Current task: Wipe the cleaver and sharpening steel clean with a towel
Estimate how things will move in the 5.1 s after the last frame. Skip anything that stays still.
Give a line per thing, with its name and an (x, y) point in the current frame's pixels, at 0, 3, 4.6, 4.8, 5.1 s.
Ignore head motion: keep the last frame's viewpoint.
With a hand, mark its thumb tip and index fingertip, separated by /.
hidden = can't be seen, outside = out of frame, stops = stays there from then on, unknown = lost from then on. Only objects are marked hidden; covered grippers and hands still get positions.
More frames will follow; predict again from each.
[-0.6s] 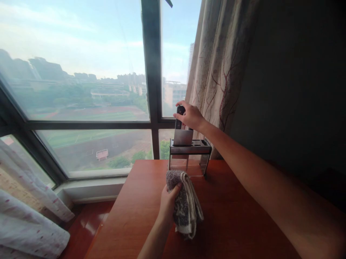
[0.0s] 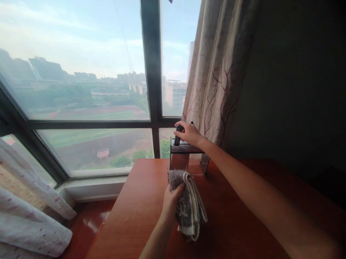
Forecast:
folded grey-brown towel: (188, 202) (168, 190) (154, 190) (150, 188) (149, 184)
sharpening steel with black handle: hidden (191, 183) (170, 203) (171, 201) (179, 197)
left hand: (184, 184)/(183, 181) (153, 179)/(164, 172) (142, 175)/(149, 168) (138, 174)/(146, 168) (144, 174)/(143, 175)
right hand: (174, 133)/(174, 127) (211, 190)/(217, 187) (186, 213)/(179, 208) (190, 206)/(182, 212) (195, 207)/(192, 202)

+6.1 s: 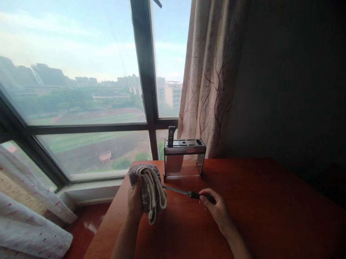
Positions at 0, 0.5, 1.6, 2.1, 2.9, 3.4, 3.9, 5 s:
folded grey-brown towel: (150, 191) (152, 195) (161, 191) (169, 198) (164, 196) (167, 198) (152, 194) (154, 194)
sharpening steel with black handle: (185, 193) (191, 193) (180, 191) (176, 189) (177, 189) (175, 192) (178, 198) (174, 199)
left hand: (142, 177)/(146, 178) (149, 182)/(151, 182) (154, 179)/(160, 179) (165, 183)/(166, 181) (160, 185)/(163, 184) (162, 184)/(164, 185) (146, 178)/(145, 179) (144, 178)/(149, 178)
right hand: (201, 196)/(200, 196) (210, 189)/(207, 190) (196, 201)/(193, 197) (194, 204)/(190, 199) (199, 200)/(192, 197) (194, 205)/(189, 200) (196, 206)/(190, 203) (191, 209)/(186, 203)

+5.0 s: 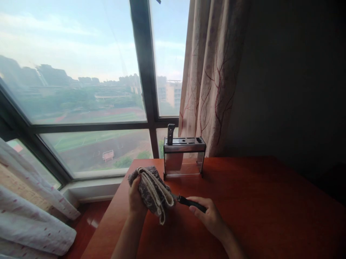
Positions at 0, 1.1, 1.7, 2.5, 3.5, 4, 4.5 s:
folded grey-brown towel: (153, 191) (150, 192) (152, 194) (175, 204) (177, 204) stops
sharpening steel with black handle: (173, 197) (186, 194) (184, 194) (175, 188) stops
left hand: (143, 176)/(148, 176) (143, 175)/(143, 178) (135, 177)/(147, 175) (169, 183)/(170, 182) (171, 182)/(171, 180) (177, 184)/(175, 182) (175, 185)/(173, 183)
right hand: (190, 207)/(185, 200) (203, 199)/(200, 196) (203, 196)/(199, 197) (194, 201)/(190, 196) (195, 199)/(190, 196) (191, 205)/(188, 196) (194, 199)/(190, 202)

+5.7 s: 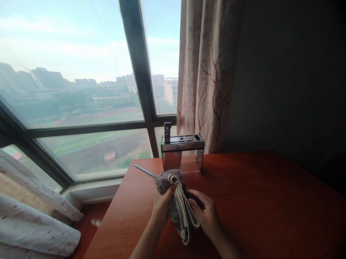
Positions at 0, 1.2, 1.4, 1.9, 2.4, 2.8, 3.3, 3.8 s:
folded grey-brown towel: (177, 201) (179, 203) (179, 203) (177, 202) (170, 197) (156, 192) (152, 197) (149, 198)
sharpening steel with black handle: (171, 186) (172, 185) (173, 185) (170, 185) (174, 186) (182, 189) (190, 189) (187, 192)
right hand: (190, 199)/(186, 193) (192, 203)/(184, 194) (193, 203)/(185, 193) (191, 197)/(185, 194) (196, 195)/(190, 192) (203, 192)/(198, 192) (210, 191)/(208, 188) (207, 190)/(203, 193)

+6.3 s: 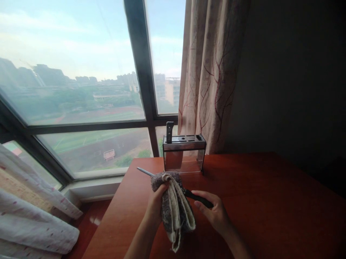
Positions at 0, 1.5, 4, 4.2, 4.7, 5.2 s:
folded grey-brown towel: hidden (183, 204) (193, 180) (206, 175) (208, 176) (214, 180)
sharpening steel with black handle: (176, 188) (176, 187) (182, 182) (197, 177) (200, 182) (202, 178)
right hand: (195, 202)/(192, 194) (190, 206)/(184, 193) unknown

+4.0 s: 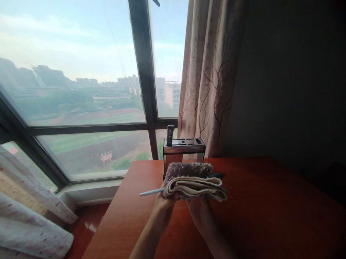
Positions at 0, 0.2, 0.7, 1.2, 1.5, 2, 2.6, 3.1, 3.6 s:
folded grey-brown towel: (193, 183) (206, 178) (208, 179) (213, 184) stops
sharpening steel with black handle: (183, 185) (197, 180) (200, 185) (202, 181) (205, 189) (204, 187) (202, 182) (206, 190) (200, 183)
left hand: (179, 193)/(179, 178) (178, 189)/(181, 179) (194, 201)/(191, 209) (189, 197)/(193, 213) (197, 203)/(196, 211) (192, 197)/(192, 211) (188, 194)/(191, 206) (197, 202)/(196, 215) (189, 195)/(193, 208)

